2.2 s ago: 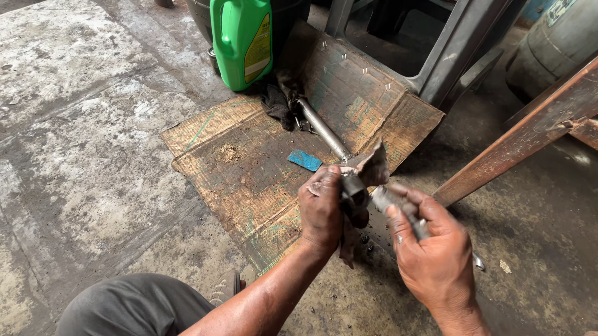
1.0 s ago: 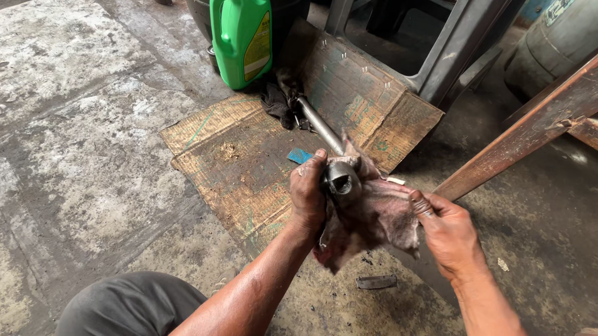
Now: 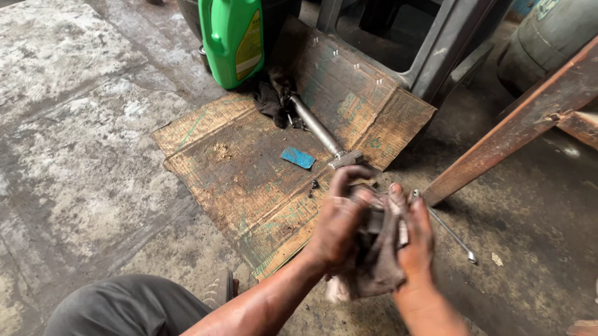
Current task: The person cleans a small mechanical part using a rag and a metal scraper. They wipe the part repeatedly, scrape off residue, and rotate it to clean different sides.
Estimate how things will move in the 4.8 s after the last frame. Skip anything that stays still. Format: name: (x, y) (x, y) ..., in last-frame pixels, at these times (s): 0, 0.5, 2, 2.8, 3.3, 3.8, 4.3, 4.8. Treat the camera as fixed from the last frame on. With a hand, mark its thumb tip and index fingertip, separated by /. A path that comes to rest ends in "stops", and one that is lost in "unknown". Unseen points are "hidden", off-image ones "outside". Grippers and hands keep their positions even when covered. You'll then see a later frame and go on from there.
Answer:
rounded grey metal mechanical part: (368, 217) (338, 186) (309, 163) (343, 188) (331, 186) (339, 183) (358, 203) (329, 177)
dirty grey and red rag: (376, 250) (371, 214) (340, 231) (360, 202) (359, 225) (346, 228) (360, 224) (350, 218)
left hand: (368, 198)/(368, 179) (311, 159)/(326, 155) (270, 144)/(288, 139) (330, 157)/(327, 168) (303, 152)/(318, 158) (319, 162)/(325, 171) (351, 181)/(348, 170) (275, 148)/(318, 155)
right hand: (399, 198)/(390, 197) (408, 196)/(400, 207) (365, 234)/(333, 238) (360, 224)/(363, 206) (377, 205)/(365, 203) (349, 223)/(354, 202) (388, 204)/(369, 200) (391, 201)/(376, 195)

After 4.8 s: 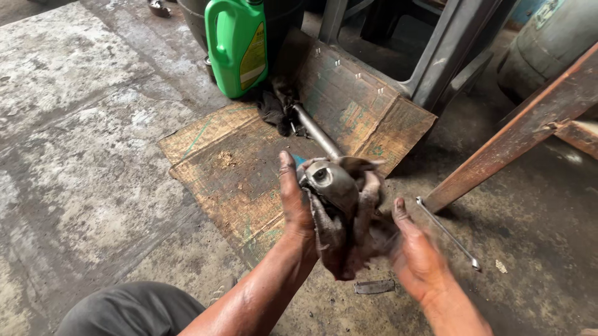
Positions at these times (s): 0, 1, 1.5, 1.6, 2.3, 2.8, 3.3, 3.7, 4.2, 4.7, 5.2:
rounded grey metal mechanical part: (332, 184) (347, 199) (365, 200) (384, 215) (386, 223) (381, 210) (361, 189) (378, 214) (389, 220) (392, 216) (361, 187)
dirty grey and red rag: (353, 224) (370, 205) (391, 207) (408, 200) (402, 199) (400, 198) (379, 210) (380, 218) (389, 227) (415, 215) (408, 220)
left hand: (280, 155)/(321, 162) (344, 158)/(358, 172) (376, 178)/(382, 186) (408, 216)/(404, 219) (402, 215)/(390, 187) (389, 199)/(381, 175) (346, 167)/(346, 145) (363, 174)/(358, 158) (373, 179)/(370, 167) (402, 203)/(391, 178) (346, 162)/(344, 154)
right hand: (394, 207)/(378, 201) (355, 251)/(365, 197) (374, 271)/(381, 189) (395, 255)/(376, 186) (395, 222)/(403, 194) (394, 214)/(396, 196) (386, 227)/(384, 200) (392, 220)/(396, 199) (403, 228)/(403, 208) (421, 199)/(419, 207) (436, 203)/(438, 198)

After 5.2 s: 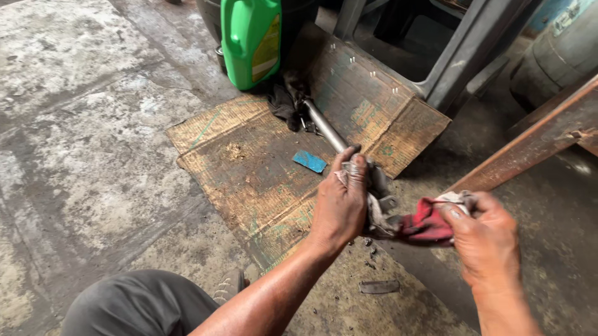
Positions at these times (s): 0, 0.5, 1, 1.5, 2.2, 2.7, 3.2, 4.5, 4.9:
rounded grey metal mechanical part: (376, 187) (384, 191) (376, 188) (396, 199) (369, 174) (406, 196) (404, 206) (340, 201) (340, 235)
dirty grey and red rag: (420, 222) (404, 209) (404, 230) (405, 226) (383, 216) (382, 252) (381, 189) (335, 193) (305, 199)
left hand: (363, 160)/(359, 153) (375, 169)/(363, 157) (364, 159)/(364, 164) (400, 182)/(380, 154) (336, 154)/(348, 140) (401, 189)/(397, 157) (375, 185)/(406, 151) (321, 159)/(331, 165) (277, 163)/(303, 170)
right hand: (448, 207)/(451, 202) (402, 217)/(422, 193) (451, 211)/(441, 200) (422, 206)/(417, 204) (419, 214)/(421, 209) (404, 214)/(399, 186) (399, 200)/(381, 185) (333, 177)/(319, 190) (331, 232)/(339, 222)

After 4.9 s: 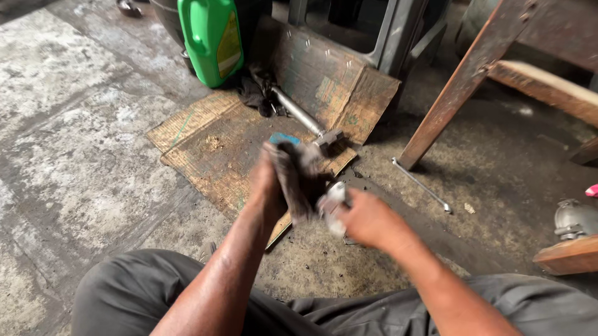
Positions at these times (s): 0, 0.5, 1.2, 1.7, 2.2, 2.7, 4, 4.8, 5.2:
rounded grey metal mechanical part: (335, 207) (354, 186) (355, 242) (403, 213) (366, 231) (392, 203) (321, 167) (293, 166) (358, 202)
dirty grey and red rag: (295, 175) (333, 159) (336, 175) (381, 209) (347, 181) (371, 195) (429, 189) (322, 257) (367, 223)
left hand: (262, 141)/(290, 146) (334, 133)/(336, 121) (311, 138)/(333, 155) (390, 185)/(402, 186) (330, 138)/(361, 155) (369, 165)/(379, 165) (295, 136)/(324, 141) (261, 140)/(298, 143) (338, 166)/(366, 173)
right hand: (324, 205)/(333, 195) (356, 152)/(345, 176) (353, 249)/(338, 225) (391, 220)/(381, 212) (363, 250)/(356, 205) (385, 217)/(389, 184) (430, 183)/(420, 174) (327, 240)/(323, 238) (383, 174)/(369, 158)

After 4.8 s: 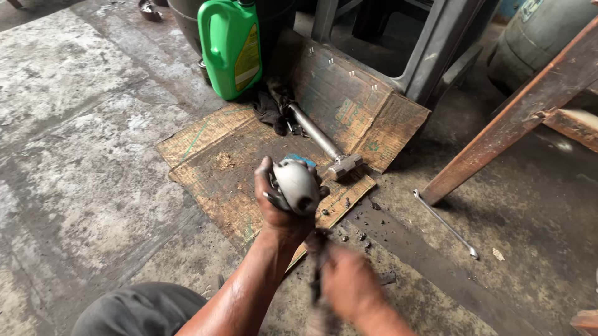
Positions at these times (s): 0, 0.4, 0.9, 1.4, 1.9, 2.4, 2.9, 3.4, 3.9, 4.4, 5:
rounded grey metal mechanical part: (294, 187) (354, 221) (300, 186) (328, 197) (322, 200) (326, 201) (329, 196) (329, 198) (314, 195) (359, 230) (325, 203)
dirty grey and red rag: (320, 275) (363, 241) (341, 245) (359, 214) (383, 221) (345, 229) (355, 231) (361, 210) (349, 205) (376, 236) (357, 219)
flat metal scraper blade: (384, 278) (384, 278) (384, 278) (384, 278) (384, 278) (384, 278) (384, 278) (384, 278) (368, 282) (373, 205) (387, 224)
left hand: (266, 162)/(300, 165) (336, 188)/(362, 194) (267, 169)/(294, 167) (307, 164)/(331, 177) (299, 166)/(328, 172) (297, 172)/(325, 183) (299, 164)/(315, 184) (305, 166)/(339, 169) (288, 165)/(319, 166) (344, 187)/(360, 206) (295, 172)/(323, 181)
right hand: (324, 258)/(321, 257) (377, 195)/(365, 181) (373, 215)/(364, 226) (383, 211)/(373, 206) (440, 185)/(424, 191) (336, 234)/(337, 218) (367, 242)/(361, 232) (398, 229)/(395, 221) (393, 282)/(387, 276) (378, 207)/(378, 203) (394, 210)/(381, 204)

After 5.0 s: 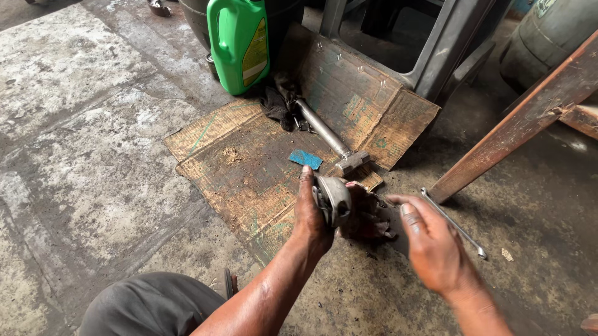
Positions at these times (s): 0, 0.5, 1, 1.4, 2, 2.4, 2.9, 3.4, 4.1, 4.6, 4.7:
rounded grey metal mechanical part: (332, 200) (341, 201) (344, 201) (349, 203) (346, 199) (350, 202) (335, 193) (331, 197) (320, 191) (328, 189) (319, 185)
dirty grey and red rag: (364, 217) (361, 222) (358, 226) (363, 229) (363, 227) (362, 230) (364, 215) (346, 178) (349, 185) (362, 198) (369, 208)
flat metal scraper blade: (396, 219) (367, 211) (364, 211) (367, 211) (363, 208) (364, 210) (389, 206) (366, 224) (350, 253) (365, 311) (365, 311)
left hand: (302, 168)/(330, 178) (317, 167)/(344, 183) (325, 169)/(348, 187) (329, 165)/(352, 187) (320, 164)/(344, 181) (326, 167)/(357, 186) (310, 159)/(351, 173) (299, 165)/(332, 164) (291, 157)/(336, 156) (299, 156)/(334, 166) (291, 155)/(325, 161)
right hand: (403, 207)/(389, 201) (369, 217)/(371, 207) (373, 218)/(374, 211) (376, 221)/(378, 217) (370, 221)/(370, 207) (369, 219)/(370, 209) (397, 206)/(391, 187) (359, 222)/(362, 221) (351, 253)/(345, 250) (384, 212)/(380, 216) (400, 201)/(388, 209)

